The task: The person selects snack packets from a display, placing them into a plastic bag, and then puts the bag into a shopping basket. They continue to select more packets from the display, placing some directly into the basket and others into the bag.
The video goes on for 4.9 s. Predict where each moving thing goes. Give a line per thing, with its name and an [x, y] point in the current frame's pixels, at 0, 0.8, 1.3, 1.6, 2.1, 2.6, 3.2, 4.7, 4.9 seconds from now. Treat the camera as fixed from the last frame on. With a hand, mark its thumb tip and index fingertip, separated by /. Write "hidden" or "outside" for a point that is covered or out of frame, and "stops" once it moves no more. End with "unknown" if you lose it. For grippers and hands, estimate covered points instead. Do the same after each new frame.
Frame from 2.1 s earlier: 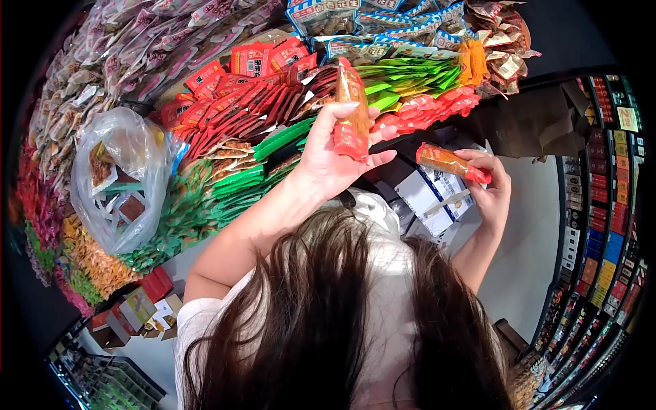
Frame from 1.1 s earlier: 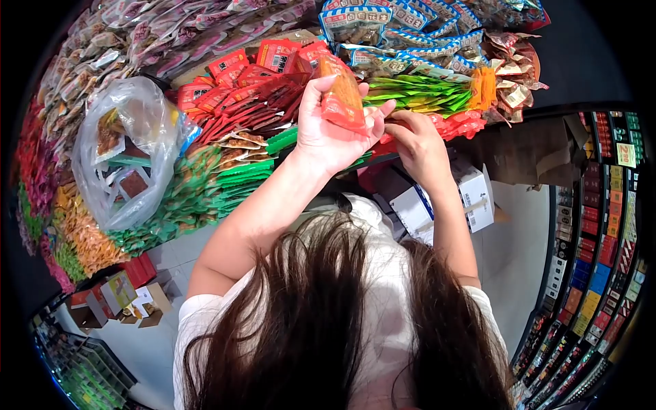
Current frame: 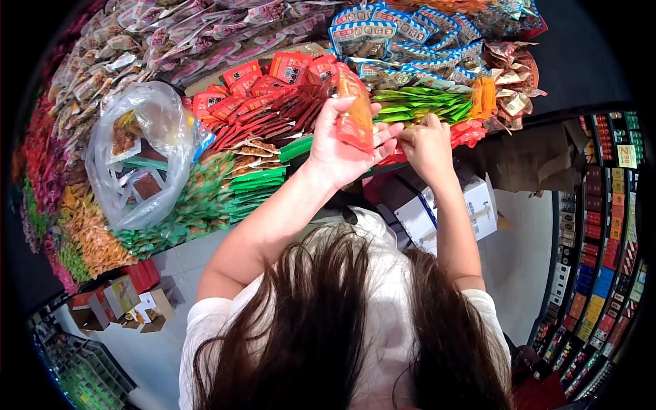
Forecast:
red-edged orange snack packet: [354, 108] [379, 181] [406, 196] [471, 148] [439, 151] [422, 204] [460, 158] [413, 131] [403, 131]
left hand: [343, 96]/[380, 108] [370, 159]/[416, 185] [386, 148]/[408, 182] [391, 133]/[389, 121] [426, 162]/[427, 161] [419, 178]/[428, 180] [391, 144]/[400, 122] [382, 99]/[389, 94] [382, 100]/[390, 93]
right hand: [405, 143]/[401, 137] [432, 180]/[414, 157] [432, 198]/[422, 174] [481, 168]/[482, 156] [447, 177]/[450, 171] [438, 192]/[446, 163] [466, 171]/[477, 161] [421, 135]/[415, 123] [409, 136]/[402, 125]

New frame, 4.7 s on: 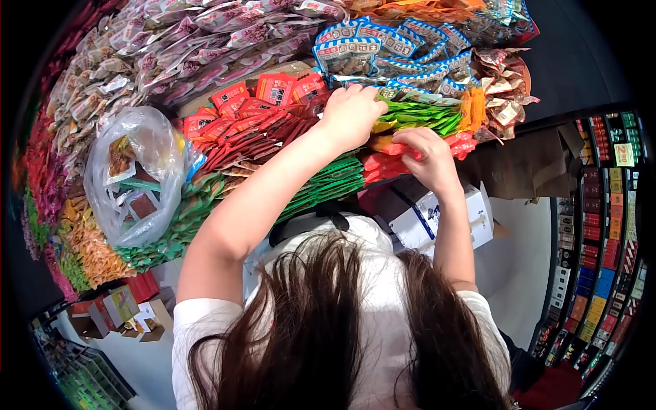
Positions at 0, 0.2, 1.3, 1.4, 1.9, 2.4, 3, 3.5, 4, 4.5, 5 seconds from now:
yellow snack packet: hidden hidden hidden hidden [136, 159] [136, 159] [135, 145] [108, 140] [188, 223] [219, 220] [237, 211]
yellow snack packet: hidden hidden hidden hidden [150, 147] [150, 147] [143, 137] [115, 144] [189, 229] [216, 231] [230, 226]
left hand: [367, 117]/[374, 111] [367, 118]/[375, 111] [327, 171]/[323, 143] [273, 189]/[260, 163] [126, 248]/[111, 236] [103, 205]/[89, 176] [120, 207]/[96, 173] [129, 200]/[88, 164] [204, 279]/[205, 220] [215, 232]/[229, 211] [229, 225]/[239, 204]
right hand: [407, 152]/[399, 140] [395, 153]/[387, 143] [397, 146]/[395, 140] [401, 140]/[400, 137] [220, 189]/[193, 186] [152, 188]/[160, 177] [152, 163]/[143, 126] [125, 166]/[116, 145] [204, 241]/[176, 230] [248, 266]/[222, 234] [272, 233]/[236, 226]

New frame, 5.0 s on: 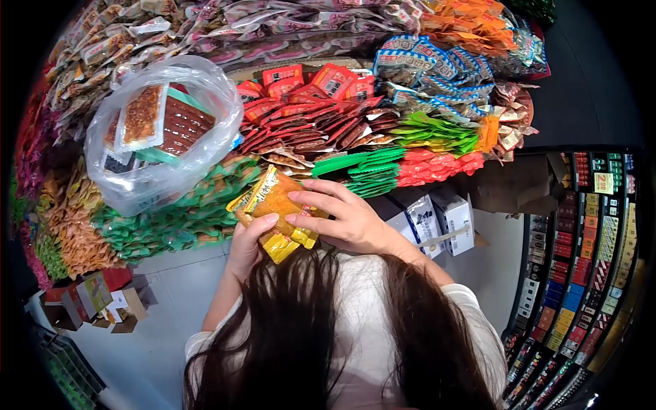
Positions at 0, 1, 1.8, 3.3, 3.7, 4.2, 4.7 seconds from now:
yellow snack packet: [282, 202] [429, 163] [427, 155] [414, 147] hidden hidden hidden
yellow snack packet: [266, 218] [310, 212] [284, 215] [294, 215] [338, 186] [411, 164] [477, 159]
left hand: [271, 217]/[277, 194] [315, 202]/[331, 190] [285, 206]/[298, 185] [303, 226]/[301, 190] [337, 182]/[342, 163] [405, 174]/[401, 167] [409, 165]/[413, 155]
right hand: [319, 228]/[291, 219] [444, 174]/[443, 159] [437, 161]/[428, 148] [425, 145]/[424, 146] [394, 192]/[385, 172] [419, 174]/[421, 158] [477, 166]/[482, 157]

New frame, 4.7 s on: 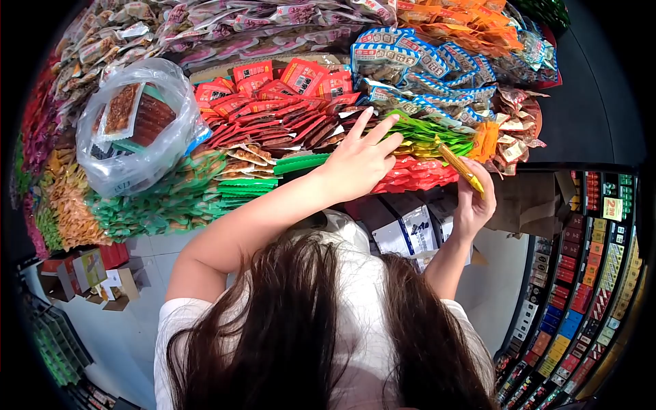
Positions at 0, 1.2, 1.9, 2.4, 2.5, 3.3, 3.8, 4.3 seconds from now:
yellow snack packet: [459, 166] [409, 156] [399, 149] [396, 153] [394, 153] [393, 150] [398, 149] hidden
left hand: [381, 168]/[387, 158] [378, 160]/[380, 145] [378, 162]/[385, 143] [376, 161]/[386, 142] [378, 160]/[384, 143] [380, 158]/[381, 143] [249, 191]/[252, 180] [121, 211]/[88, 180]
right hand: [460, 175]/[467, 164] [420, 169]/[412, 147] [408, 151]/[407, 146] [405, 158]/[402, 153] [403, 153]/[401, 150] [398, 152]/[398, 150] [425, 141]/[420, 133] [164, 168]/[139, 158]

